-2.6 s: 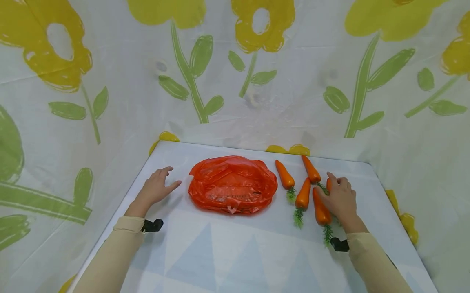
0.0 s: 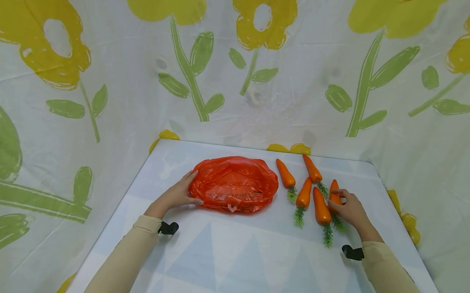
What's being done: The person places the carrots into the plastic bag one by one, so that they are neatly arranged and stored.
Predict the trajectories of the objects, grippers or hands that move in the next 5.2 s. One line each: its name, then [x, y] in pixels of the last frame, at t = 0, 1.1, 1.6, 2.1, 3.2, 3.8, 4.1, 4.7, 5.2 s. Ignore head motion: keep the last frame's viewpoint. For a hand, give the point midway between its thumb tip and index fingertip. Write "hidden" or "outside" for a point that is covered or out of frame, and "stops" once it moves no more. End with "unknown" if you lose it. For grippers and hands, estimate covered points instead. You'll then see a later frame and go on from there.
orange toy carrot: [335, 195] [335, 193] [332, 189] [327, 185] [314, 183] [308, 181] [304, 178] [296, 176] [290, 174]
right hand: [331, 198] [331, 195] [328, 190] [323, 186] [310, 182] [303, 181] [300, 180] [291, 179] [286, 177]

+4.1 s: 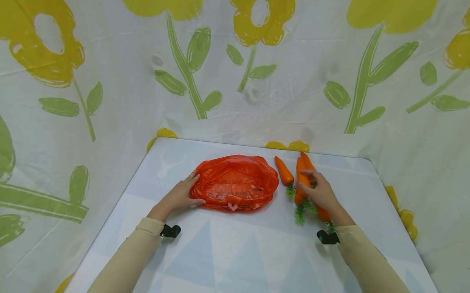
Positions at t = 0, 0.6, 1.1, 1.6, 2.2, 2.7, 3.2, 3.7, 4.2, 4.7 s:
orange toy carrot: [303, 176] [294, 174] [289, 171] [281, 168] [270, 169] [259, 173] [248, 178] [240, 179] [233, 178] [227, 178]
right hand: [299, 178] [290, 176] [284, 175] [277, 173] [265, 174] [255, 178] [243, 183] [235, 184] [228, 183] [222, 181]

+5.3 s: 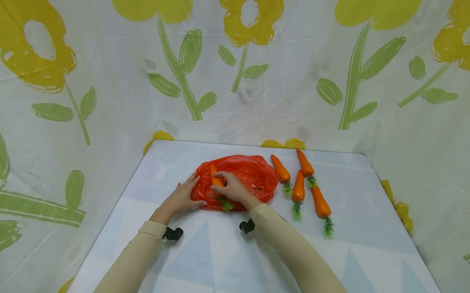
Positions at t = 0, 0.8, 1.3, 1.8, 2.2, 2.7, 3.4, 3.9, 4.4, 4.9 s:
right hand: [210, 182] [208, 186] [207, 188] [207, 189] [206, 189] [209, 186] [215, 184] [220, 181] [226, 180] [234, 177]

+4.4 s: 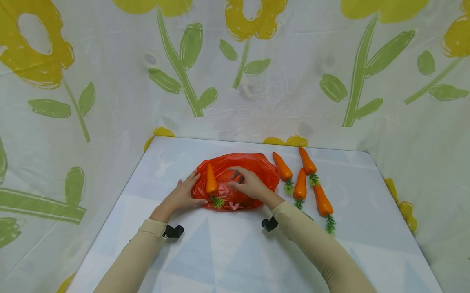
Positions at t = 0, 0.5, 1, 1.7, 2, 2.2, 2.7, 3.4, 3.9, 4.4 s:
right hand: [227, 178] [235, 175] [244, 174] [254, 176] [258, 177] [261, 177] [268, 176] [276, 179] [284, 178] [293, 178]

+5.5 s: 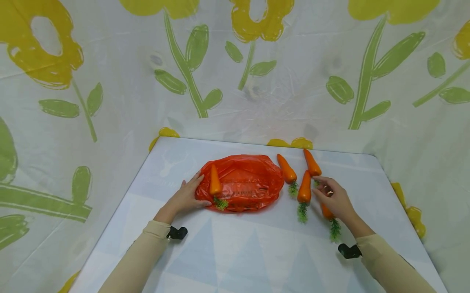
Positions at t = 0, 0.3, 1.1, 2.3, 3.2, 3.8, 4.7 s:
orange toy carrot: [327, 211] [327, 211] [327, 211] [331, 202] stops
right hand: [312, 185] [317, 186] [323, 193] [327, 199] stops

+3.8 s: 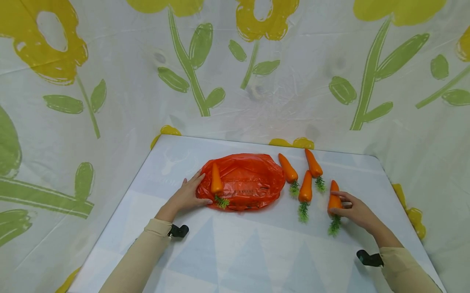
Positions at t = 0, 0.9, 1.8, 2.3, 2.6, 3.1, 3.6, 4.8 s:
orange toy carrot: [335, 200] [334, 199] [335, 196] [334, 193] [332, 191] [325, 189] [320, 187] [303, 182]
right hand: [331, 201] [329, 201] [331, 197] [329, 194] [327, 193] [320, 192] [314, 190] [298, 186]

